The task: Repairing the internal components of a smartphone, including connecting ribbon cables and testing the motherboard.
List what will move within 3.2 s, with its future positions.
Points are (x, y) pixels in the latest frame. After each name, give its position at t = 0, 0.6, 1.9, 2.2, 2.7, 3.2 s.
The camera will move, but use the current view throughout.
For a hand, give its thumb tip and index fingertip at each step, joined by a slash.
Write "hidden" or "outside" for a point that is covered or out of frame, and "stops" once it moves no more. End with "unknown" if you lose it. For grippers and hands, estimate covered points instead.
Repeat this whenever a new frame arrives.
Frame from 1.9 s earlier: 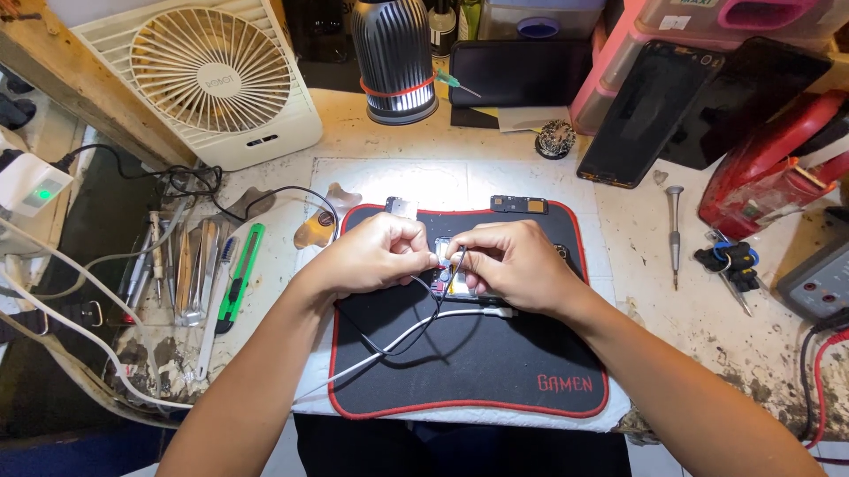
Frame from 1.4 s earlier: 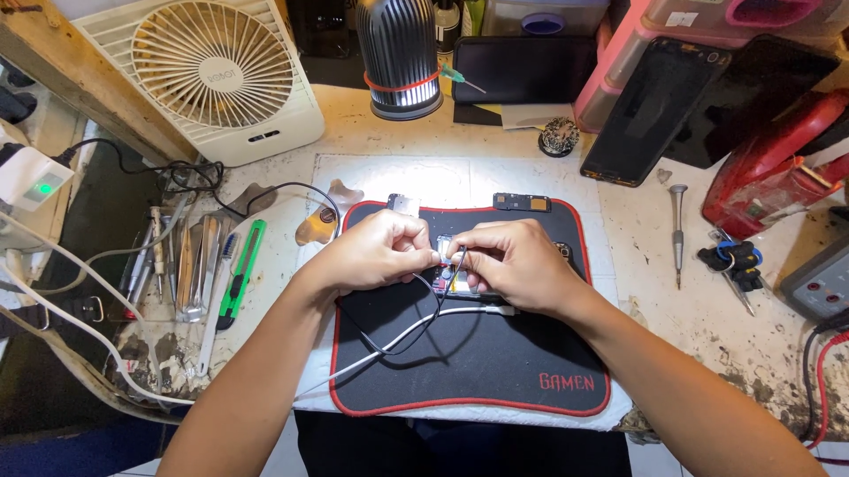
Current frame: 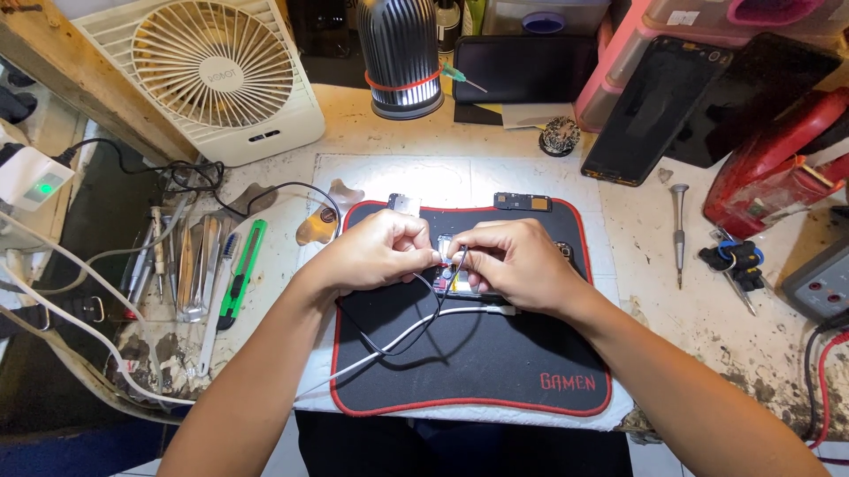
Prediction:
red-tipped test lead: (438, 262) (437, 263) (436, 262) (437, 262) (437, 261) (429, 241)
left hand: (435, 259)/(421, 269) (435, 259)/(422, 268) (436, 258)/(421, 268) (435, 258)/(421, 268) (435, 259)/(420, 270) (427, 240)/(417, 248)
right hand: (458, 258)/(445, 255) (458, 257)/(445, 254) (459, 255)/(446, 253) (458, 256)/(445, 254) (458, 256)/(446, 255) (457, 288)/(451, 290)

